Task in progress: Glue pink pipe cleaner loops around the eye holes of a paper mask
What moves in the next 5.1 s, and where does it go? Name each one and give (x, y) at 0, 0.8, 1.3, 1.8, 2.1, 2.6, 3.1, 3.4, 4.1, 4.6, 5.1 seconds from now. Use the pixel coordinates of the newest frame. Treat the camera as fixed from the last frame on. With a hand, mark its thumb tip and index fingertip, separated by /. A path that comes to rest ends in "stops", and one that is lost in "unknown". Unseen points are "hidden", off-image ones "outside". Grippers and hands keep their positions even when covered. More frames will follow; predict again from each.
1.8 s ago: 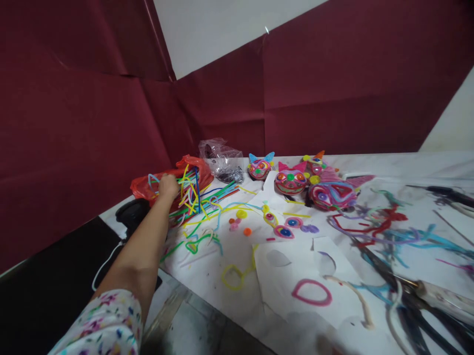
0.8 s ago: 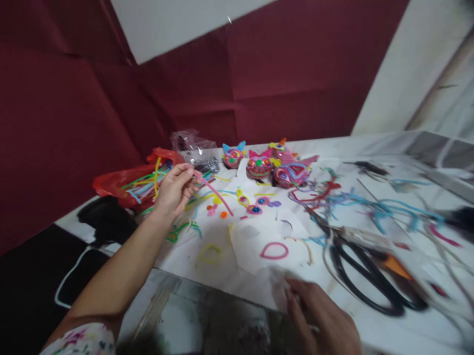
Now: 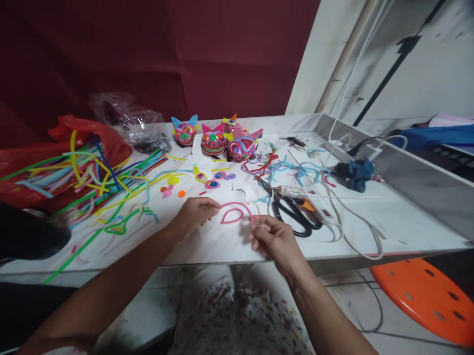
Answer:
pink pipe cleaner: (236, 204) (227, 181) (214, 176) (217, 180) (213, 189) (202, 213) (203, 220) (204, 220) (208, 220) (212, 220) (214, 222)
left hand: (223, 212)/(219, 210) (234, 195)/(224, 194) (224, 189)/(215, 190) (226, 194)/(221, 186) (212, 177)/(213, 177) (209, 183)/(209, 181) (211, 198)/(213, 198) (205, 213)/(211, 215) (208, 223)/(214, 223) stops
right hand: (246, 225)/(248, 223) (221, 199)/(231, 200) (209, 194)/(222, 194) (217, 197)/(225, 196) (218, 201)/(224, 197) (212, 221)/(215, 215) (215, 223)/(215, 221) (214, 222)/(216, 221) (217, 224)/(220, 215) (218, 223)/(220, 219) (229, 214)/(224, 216)

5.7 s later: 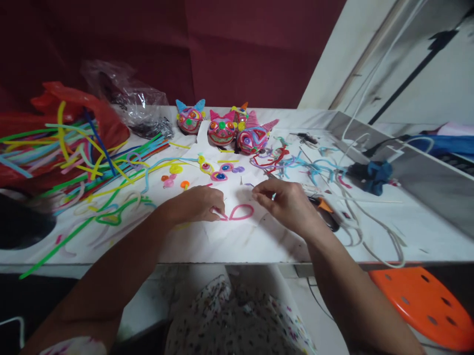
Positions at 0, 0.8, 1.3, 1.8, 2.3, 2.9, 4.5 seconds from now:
pink pipe cleaner: (221, 216) (223, 215) (213, 212) (213, 213) (205, 207) (205, 209) (260, 276)
left hand: (217, 216)/(219, 221) (217, 213)/(219, 217) (208, 193)/(208, 192) (207, 214)/(208, 208) (206, 210)/(205, 205) (204, 195)/(204, 201) (240, 258)/(251, 259)
right hand: (257, 194)/(251, 198) (230, 231)/(225, 225) (224, 231)/(223, 225) (224, 233)/(222, 222) (226, 234)/(221, 223) (224, 231)/(222, 226) (257, 268)/(250, 272)

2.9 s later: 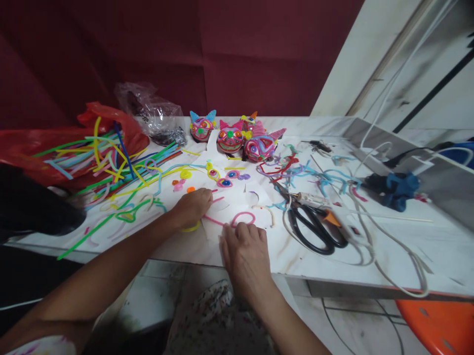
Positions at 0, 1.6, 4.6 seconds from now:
pink pipe cleaner: (210, 213) (254, 284) (241, 190)
left hand: (210, 200)/(209, 206) (236, 264)/(248, 266) (239, 191)/(238, 198)
right hand: (225, 235)/(224, 231) (250, 275)/(245, 278) (313, 231)/(307, 225)

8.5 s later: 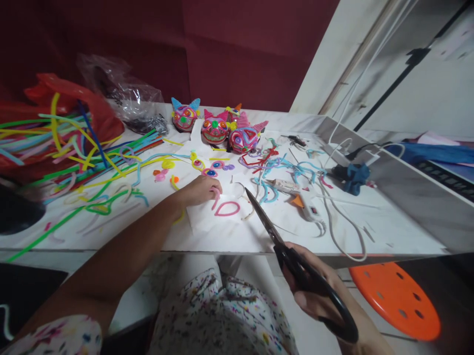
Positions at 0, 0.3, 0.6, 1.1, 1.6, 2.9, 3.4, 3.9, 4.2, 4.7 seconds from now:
pink pipe cleaner: (216, 198) (216, 194) (221, 191) (211, 215) (194, 202) (193, 182) (201, 183) (206, 193) (203, 192) (213, 185)
large black scissors: hidden (304, 257) (302, 262) (301, 275) (307, 268) (264, 194) stops
left hand: (214, 195)/(218, 197) (216, 188)/(221, 193) (218, 189)/(224, 192) (221, 215)/(219, 208) (195, 198)/(187, 196) (190, 178)/(197, 177) (192, 178)/(203, 177) (197, 185)/(203, 185) (198, 186)/(205, 181) (200, 182)/(209, 179)

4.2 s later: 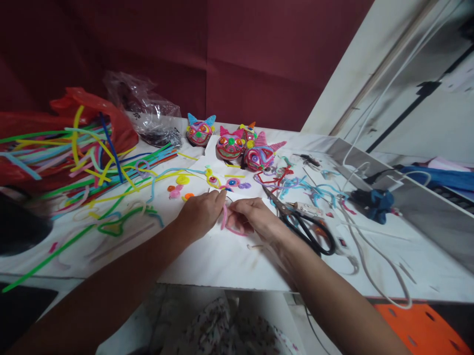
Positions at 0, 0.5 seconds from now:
pink pipe cleaner: (224, 213) (236, 206)
right hand: (222, 206)/(228, 223) (230, 203)/(242, 211)

